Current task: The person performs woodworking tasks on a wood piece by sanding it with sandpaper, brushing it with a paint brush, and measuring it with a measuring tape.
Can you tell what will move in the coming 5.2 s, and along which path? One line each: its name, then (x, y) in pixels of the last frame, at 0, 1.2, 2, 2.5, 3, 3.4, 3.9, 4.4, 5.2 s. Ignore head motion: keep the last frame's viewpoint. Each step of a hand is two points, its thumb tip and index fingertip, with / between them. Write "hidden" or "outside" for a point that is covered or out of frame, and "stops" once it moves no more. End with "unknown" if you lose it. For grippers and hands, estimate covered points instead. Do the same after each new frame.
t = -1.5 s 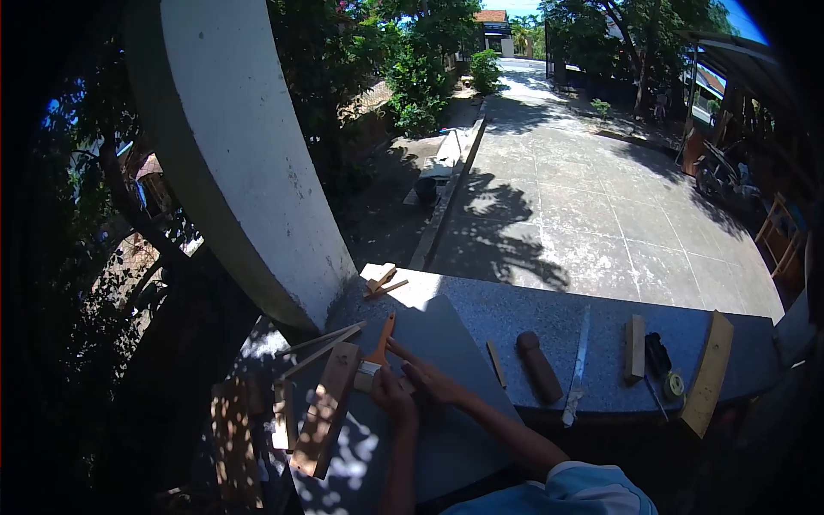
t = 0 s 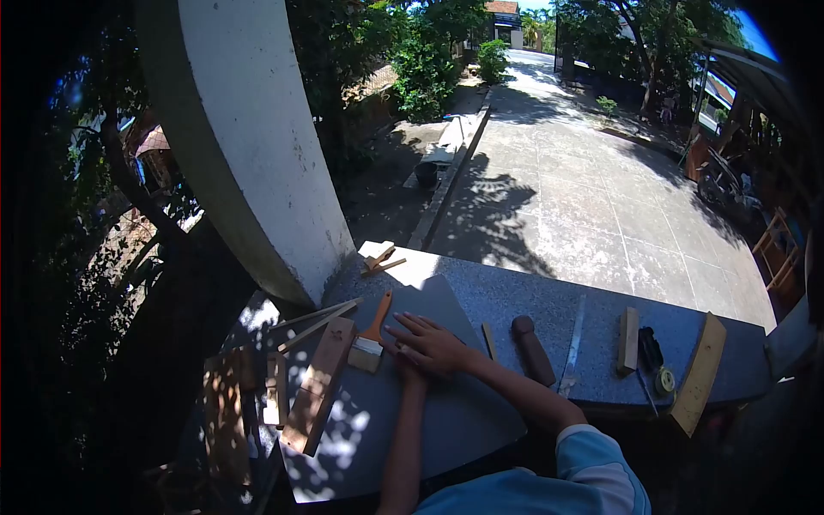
small wooden block: hidden (425, 334) (416, 324) (404, 323) (418, 318) (417, 328) (407, 328) (398, 328) (397, 324)
dark reddish-brown sandpaper piece: hidden hidden hidden hidden (434, 310) (434, 340) (412, 335) (411, 317) (411, 327)
left hand: (435, 344)/(409, 325) (399, 298)/(408, 290) (394, 299)/(407, 288) (390, 304)/(407, 296) (412, 307)/(415, 309) (410, 321)/(414, 326) (385, 316)/(397, 319) (380, 317)/(391, 315) (386, 315)/(390, 313)
right hand: (406, 349)/(395, 322) (404, 289)/(407, 264) (410, 342)/(415, 311) (401, 342)/(410, 310) (422, 304)/(422, 279) (413, 316)/(411, 285) (402, 313)/(399, 288) stops

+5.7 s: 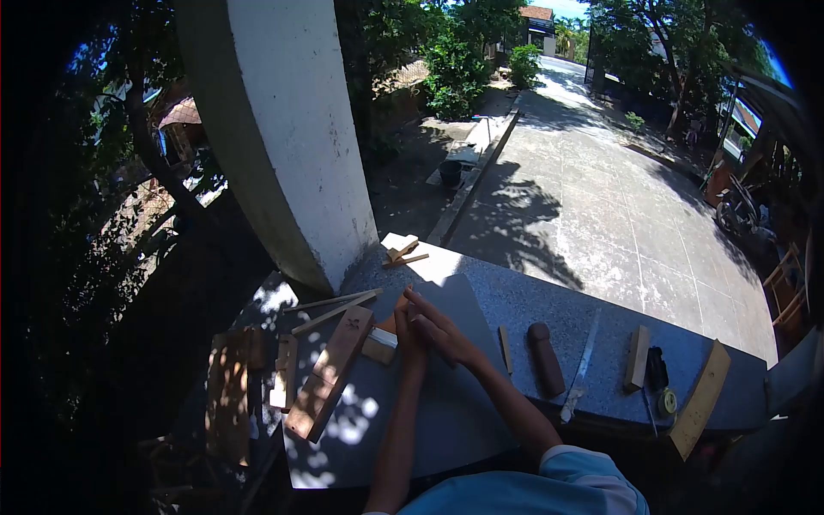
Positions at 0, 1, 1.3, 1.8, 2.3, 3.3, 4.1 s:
small wooden block: (420, 318) (423, 316) (422, 313) (425, 312) (426, 319) (428, 341) (444, 348)
dark reddish-brown sandpaper piece: (435, 340) (445, 328) (444, 336) (443, 328) (444, 330) (452, 356) (466, 364)
left hand: (412, 306)/(416, 306) (421, 302)/(424, 305) (420, 298)/(424, 301) (419, 301)/(424, 303) (414, 307)/(420, 309) (422, 339)/(427, 344) (440, 344)/(439, 345)
right hand: (428, 306)/(422, 283) (433, 306)/(429, 288) (430, 302)/(421, 288) (429, 310)/(428, 292) (434, 312)/(432, 296) (440, 330)/(432, 313) (457, 337)/(447, 317)

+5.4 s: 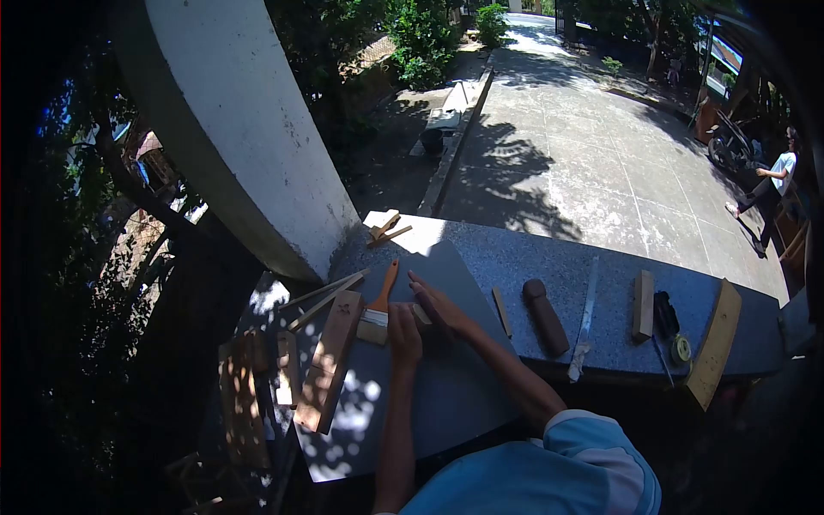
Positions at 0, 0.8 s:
dark reddish-brown sandpaper piece: (434, 317) (446, 333)
left hand: (403, 306)/(408, 305) (430, 319)/(414, 309)
right hand: (415, 296)/(407, 276) (434, 290)/(409, 275)

